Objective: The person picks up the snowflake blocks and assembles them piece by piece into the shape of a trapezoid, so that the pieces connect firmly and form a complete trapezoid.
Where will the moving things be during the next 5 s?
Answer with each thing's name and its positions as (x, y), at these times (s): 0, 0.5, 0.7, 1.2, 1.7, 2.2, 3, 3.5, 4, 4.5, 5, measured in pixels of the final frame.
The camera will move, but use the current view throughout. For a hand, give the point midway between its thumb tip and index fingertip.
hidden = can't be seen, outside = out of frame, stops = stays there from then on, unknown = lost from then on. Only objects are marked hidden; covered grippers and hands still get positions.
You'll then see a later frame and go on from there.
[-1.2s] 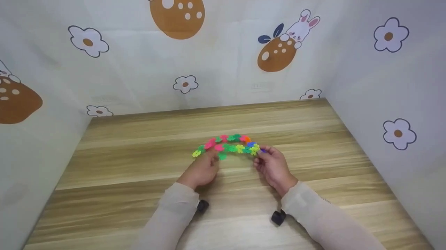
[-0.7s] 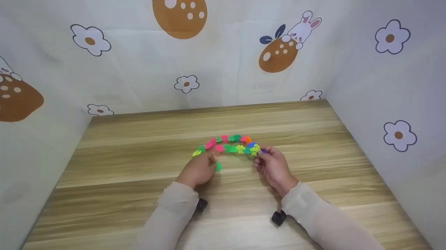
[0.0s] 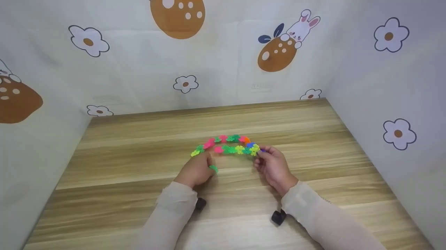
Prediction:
multicolored snowflake block chain: (235, 144) (233, 147) (232, 149) (232, 149) (232, 150) (233, 152) (238, 150) (240, 150) stops
green snowflake block: (213, 169) (209, 156) (208, 155) (209, 156) (210, 157) (215, 161) (219, 161) (222, 162) (223, 165) (224, 167) (224, 169)
left hand: (209, 170) (204, 156) (203, 156) (204, 156) (205, 157) (192, 149) (208, 161) (214, 162) (215, 161) (212, 165) (214, 165)
right hand: (255, 152) (255, 153) (255, 153) (254, 153) (254, 154) (257, 151) (238, 163) (234, 164) (225, 169) (226, 170) (227, 173)

